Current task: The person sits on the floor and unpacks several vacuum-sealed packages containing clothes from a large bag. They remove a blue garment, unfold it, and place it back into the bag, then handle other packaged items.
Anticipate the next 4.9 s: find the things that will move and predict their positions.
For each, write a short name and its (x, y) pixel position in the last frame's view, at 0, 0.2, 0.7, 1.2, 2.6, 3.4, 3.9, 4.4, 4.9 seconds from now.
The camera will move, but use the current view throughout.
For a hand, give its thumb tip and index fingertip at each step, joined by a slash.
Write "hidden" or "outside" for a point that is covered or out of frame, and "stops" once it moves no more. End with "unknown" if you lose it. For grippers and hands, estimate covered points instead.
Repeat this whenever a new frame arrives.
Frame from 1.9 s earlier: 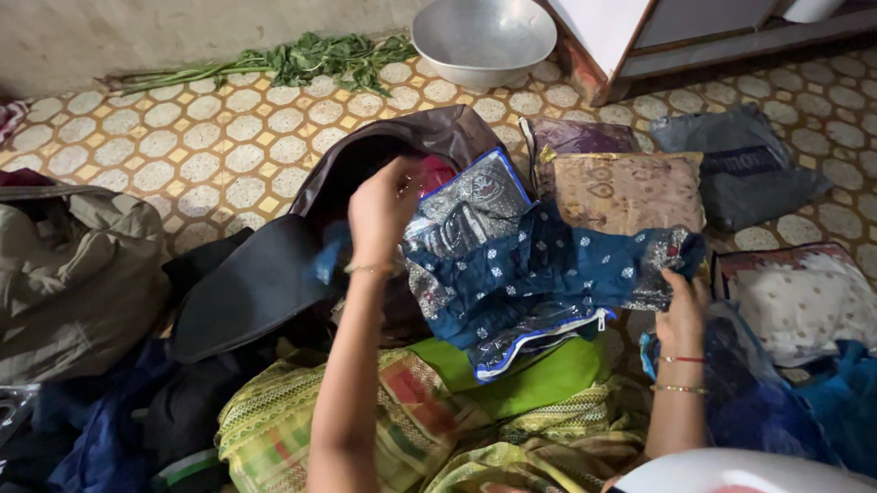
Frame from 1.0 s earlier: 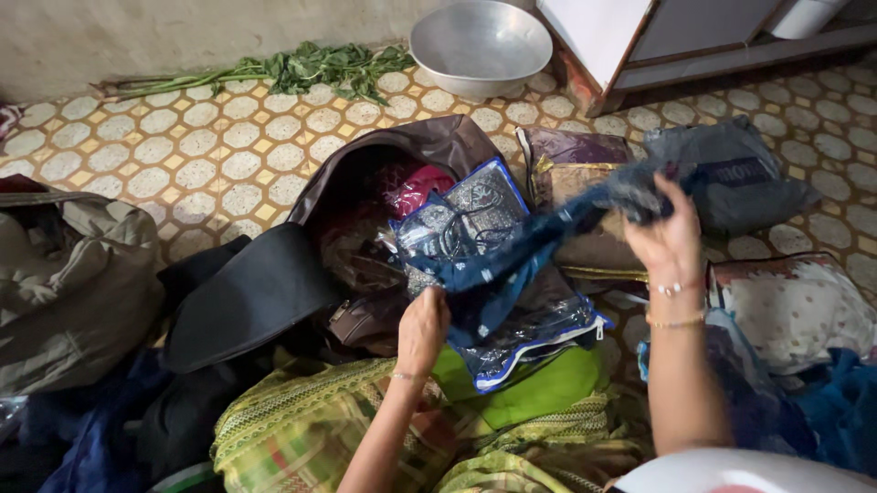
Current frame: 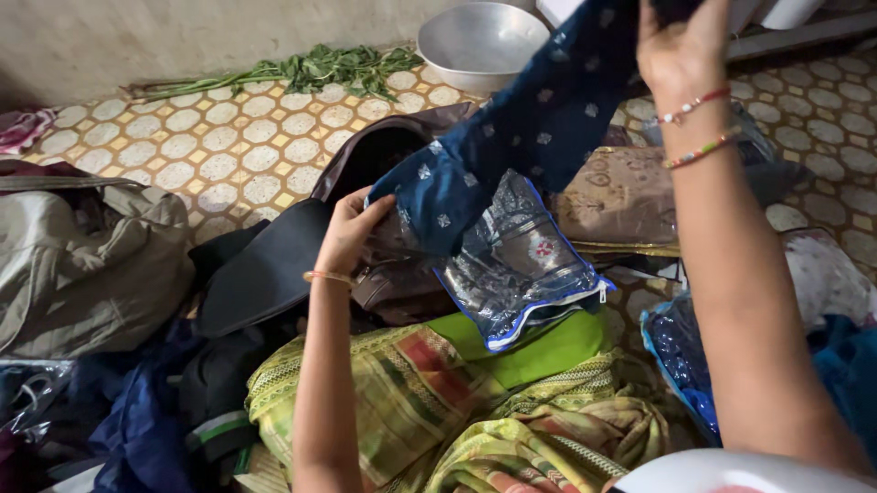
dark blue patterned blouse: (514, 137) (529, 128) (535, 139) (503, 141) (456, 233) (454, 218) (476, 219) (477, 217) (472, 225)
left hand: (388, 203)/(395, 204) (386, 210)/(397, 211) (372, 183)/(387, 201) (353, 182)/(353, 177) (343, 243)/(320, 254) (339, 233)/(319, 230) (379, 271)/(369, 275) (391, 275)/(387, 271) (366, 274)/(356, 275)
right hand: outside outside (730, 22)/(711, 16) (659, 42)/(655, 43) (479, 186)/(497, 188) (466, 193)/(474, 177) (395, 248)/(399, 242) (409, 231)/(430, 222) (398, 304)/(391, 275)

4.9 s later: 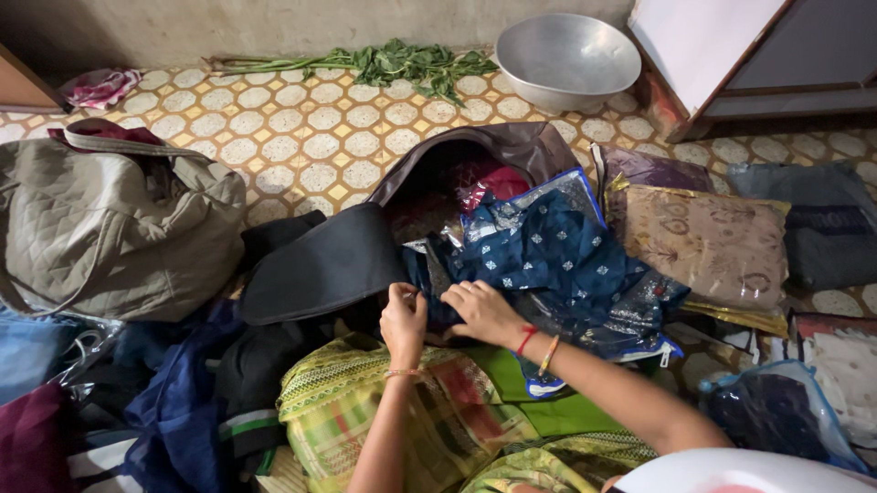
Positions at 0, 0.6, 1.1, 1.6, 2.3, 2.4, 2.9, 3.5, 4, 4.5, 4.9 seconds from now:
dark blue patterned blouse: (541, 260) (551, 259) (539, 261) (536, 268) (538, 267) (539, 265) (552, 265) (531, 258) (523, 262) (518, 282) (472, 249)
left hand: (420, 293)/(409, 292) (452, 272)/(452, 256) (452, 285)/(431, 266) (440, 295)/(425, 294) (449, 285)/(435, 276) (451, 281)/(440, 271) (466, 261)/(454, 250) (431, 252)/(415, 254) (441, 264)/(443, 249) (422, 238)/(406, 231) (344, 210)/(333, 217)
right hand: (449, 331)/(446, 300) (480, 263)/(479, 252) (461, 275)/(470, 270) (461, 301)/(454, 291) (469, 297)/(469, 289) (472, 292)/(475, 285) (485, 256)/(484, 245) (497, 287)/(499, 263) (513, 282)/(511, 269) (655, 255)/(650, 237) (549, 126)/(579, 69)

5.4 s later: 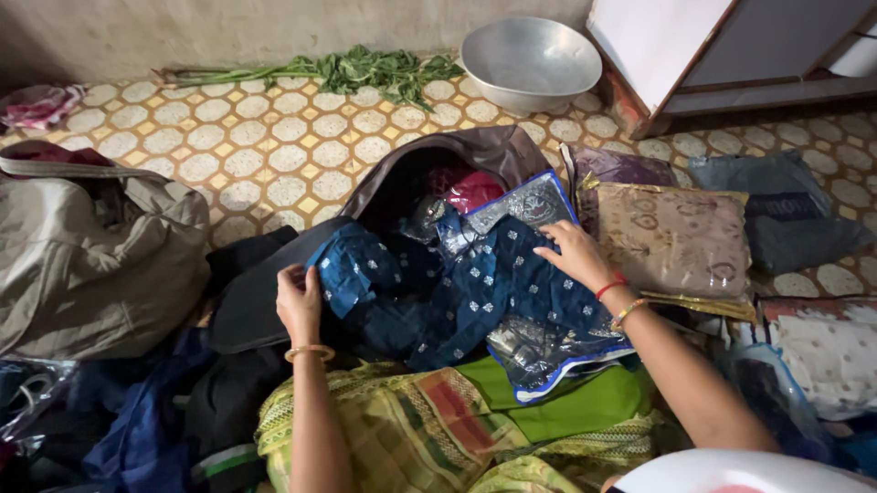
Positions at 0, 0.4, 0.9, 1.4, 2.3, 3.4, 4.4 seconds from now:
dark blue patterned blouse: (459, 290) (455, 292) (452, 257) (463, 238) (565, 41) (523, 283) (526, 277)
left hand: (314, 267)/(299, 269) (309, 261)/(302, 272) (323, 266)/(319, 277) (330, 256)/(324, 258) outside (590, 342)/(573, 337) (653, 363)/(628, 338)
right hand: (535, 250)/(541, 231) (546, 259)/(557, 252) (465, 332)/(468, 277) (546, 247)/(529, 225) outside (612, 284)/(610, 279) (676, 295)/(662, 285)

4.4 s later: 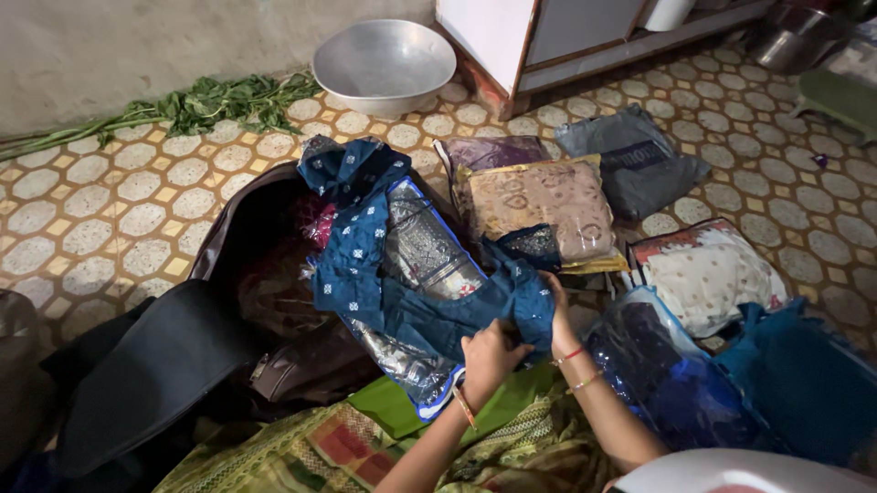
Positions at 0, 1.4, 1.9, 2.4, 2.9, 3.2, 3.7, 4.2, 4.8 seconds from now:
dark blue patterned blouse: (404, 294) (410, 323) (387, 309) (398, 296) (399, 327) (385, 326) (381, 338) (378, 339) (386, 337)
left hand: (531, 351)/(508, 331) (366, 358)/(354, 336) (315, 342)/(325, 318) (351, 350)/(351, 338) (362, 377)/(359, 379) (358, 364)/(379, 366) (354, 377)/(340, 349) (345, 379)/(335, 361) (383, 385)/(377, 379)
right hand: (546, 275)/(533, 269) (525, 306)/(519, 295) (460, 269)/(466, 226) (516, 230)/(520, 223) (514, 291)/(522, 288) (452, 316)/(453, 291) (475, 306)/(463, 287) (476, 313)/(461, 302) (469, 309)/(484, 306)

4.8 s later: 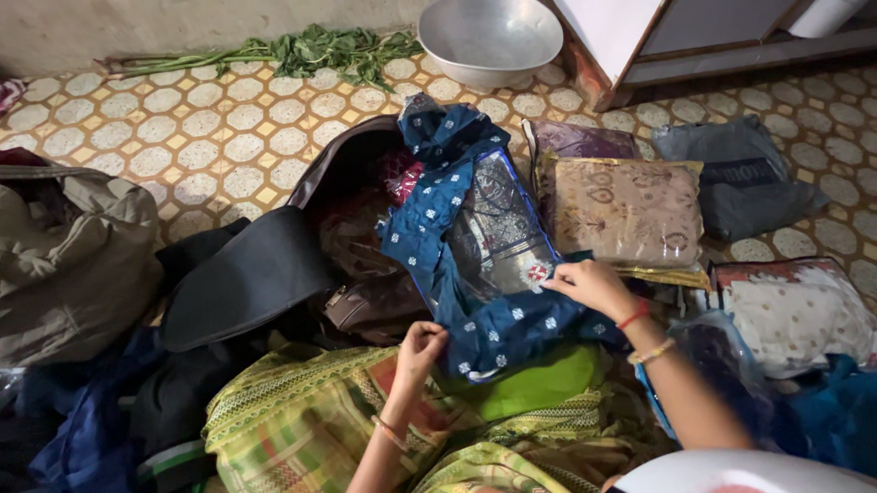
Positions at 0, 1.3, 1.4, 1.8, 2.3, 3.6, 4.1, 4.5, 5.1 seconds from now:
dark blue patterned blouse: (459, 294) (470, 288) (468, 289) (459, 293) (445, 267) (483, 214) (479, 238) (480, 254) (478, 194)
left hand: (447, 339)/(441, 333) (456, 340)/(432, 314) (470, 349)/(442, 309) (472, 355)/(446, 308) (413, 243)/(380, 227) (386, 216)/(389, 219) (483, 371)/(488, 328) (460, 349)/(467, 327) (389, 221)/(393, 218)
right hand: (547, 285)/(562, 285) (601, 270)/(619, 250) (570, 290)/(585, 262) (572, 319)/(578, 281) (497, 185)/(506, 163) (567, 106)/(564, 103) (597, 297)/(598, 258) (621, 333)/(627, 315) (564, 139)/(562, 125)

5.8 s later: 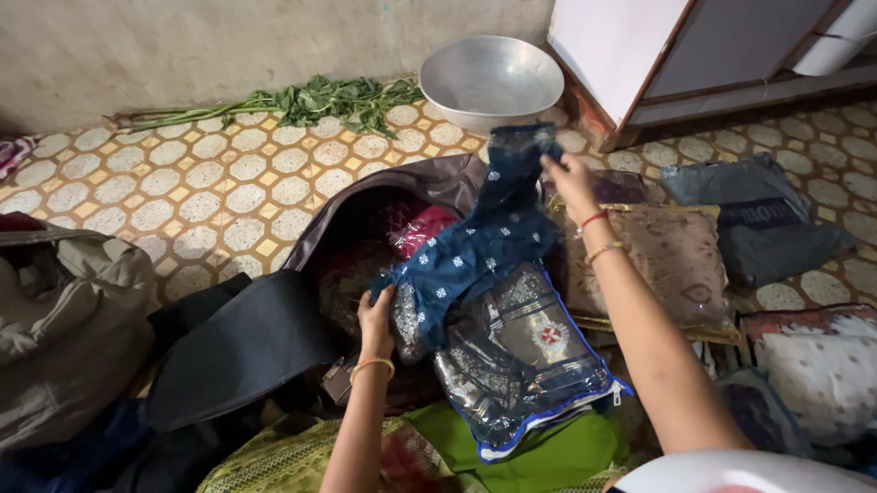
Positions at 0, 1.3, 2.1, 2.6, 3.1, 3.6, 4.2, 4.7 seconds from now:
dark blue patterned blouse: (473, 246) (505, 360) (519, 367) (527, 358) (519, 324) (496, 320) (515, 318) (534, 318)
left hand: (391, 286)/(389, 284) (425, 392)/(421, 366) (391, 372)/(387, 362) (385, 325)/(386, 324) (428, 287)/(411, 271) (570, 389)/(578, 359) (571, 390)/(574, 374) (593, 378)/(582, 324)
right hand: (542, 160)/(546, 168) (522, 330)/(506, 298) (643, 362)/(618, 342) (666, 338)/(664, 318) (637, 302)/(632, 288) (610, 328)/(598, 324) (644, 302)/(634, 302) (681, 265)/(686, 255)

